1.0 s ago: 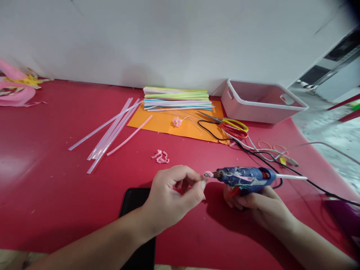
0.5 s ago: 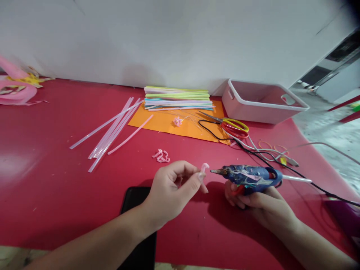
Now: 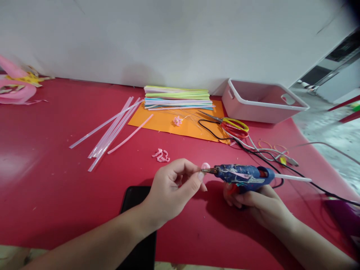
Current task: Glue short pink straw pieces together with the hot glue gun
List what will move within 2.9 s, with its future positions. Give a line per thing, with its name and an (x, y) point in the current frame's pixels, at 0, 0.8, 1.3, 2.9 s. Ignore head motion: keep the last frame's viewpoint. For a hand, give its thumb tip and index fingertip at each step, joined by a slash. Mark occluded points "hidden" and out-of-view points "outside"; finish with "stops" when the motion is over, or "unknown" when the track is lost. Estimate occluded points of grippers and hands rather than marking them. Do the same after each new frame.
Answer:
blue hot glue gun: (243, 175) (248, 175) (253, 176) (256, 183)
short curved pink piece: (205, 167) (207, 168) (204, 167) (227, 197)
left hand: (203, 175)/(200, 183) (202, 177)/(200, 186) (203, 172)/(200, 183) (215, 192)/(219, 195)
right hand: (235, 197)/(232, 196) (237, 194)/(233, 193) (243, 197)/(239, 195) (254, 199)/(247, 198)

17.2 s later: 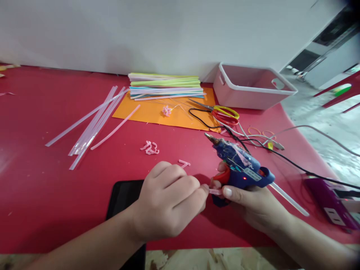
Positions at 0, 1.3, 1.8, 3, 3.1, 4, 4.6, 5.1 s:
blue hot glue gun: (241, 161) (273, 188) (246, 203) (248, 204) (248, 204) (252, 202) (253, 201) (254, 204)
short curved pink piece: (215, 192) (206, 169) (203, 167) (208, 174) (208, 174) (207, 176) (209, 179) (208, 179)
left hand: (203, 190)/(202, 194) (190, 172)/(197, 174) (191, 171)/(195, 172) (195, 175)/(201, 179) (195, 175)/(201, 178) (193, 176)/(201, 181) stops
right hand: (222, 190)/(215, 177) (236, 179)/(237, 173) (232, 194)/(221, 188) (234, 193)/(225, 189) (234, 195)/(226, 189) (236, 189)/(229, 188) (235, 191)/(229, 185) (239, 192)/(231, 189)

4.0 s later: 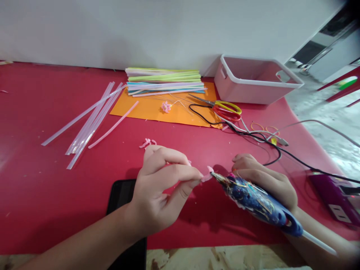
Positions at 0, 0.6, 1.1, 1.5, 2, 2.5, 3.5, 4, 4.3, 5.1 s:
short curved pink piece: (209, 175) (211, 179) (210, 178) (210, 178) (210, 175) (211, 174) (210, 179) (210, 180) (211, 182) (213, 184)
left hand: (194, 175)/(202, 181) (197, 176)/(204, 184) (195, 174)/(203, 182) (195, 174)/(203, 182) (193, 175)/(202, 179) (195, 175)/(201, 180) (197, 177)/(203, 183) (195, 176)/(202, 184) (195, 177)/(204, 185) (200, 179)/(204, 188)

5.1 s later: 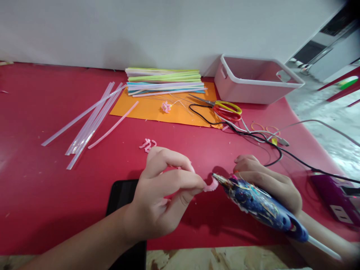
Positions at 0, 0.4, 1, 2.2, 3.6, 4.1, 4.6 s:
blue hot glue gun: (261, 204) (265, 208) (255, 206) (253, 205) (257, 198) (258, 194) (258, 190)
short curved pink piece: (213, 185) (212, 181) (205, 171) (207, 173) (215, 185) (221, 199) (220, 201)
left hand: (200, 180)/(204, 189) (194, 178)/(203, 186) (191, 177)/(196, 180) (192, 180)/(200, 182) (198, 181)/(204, 190) (197, 185)/(208, 196) (202, 190)/(208, 199)

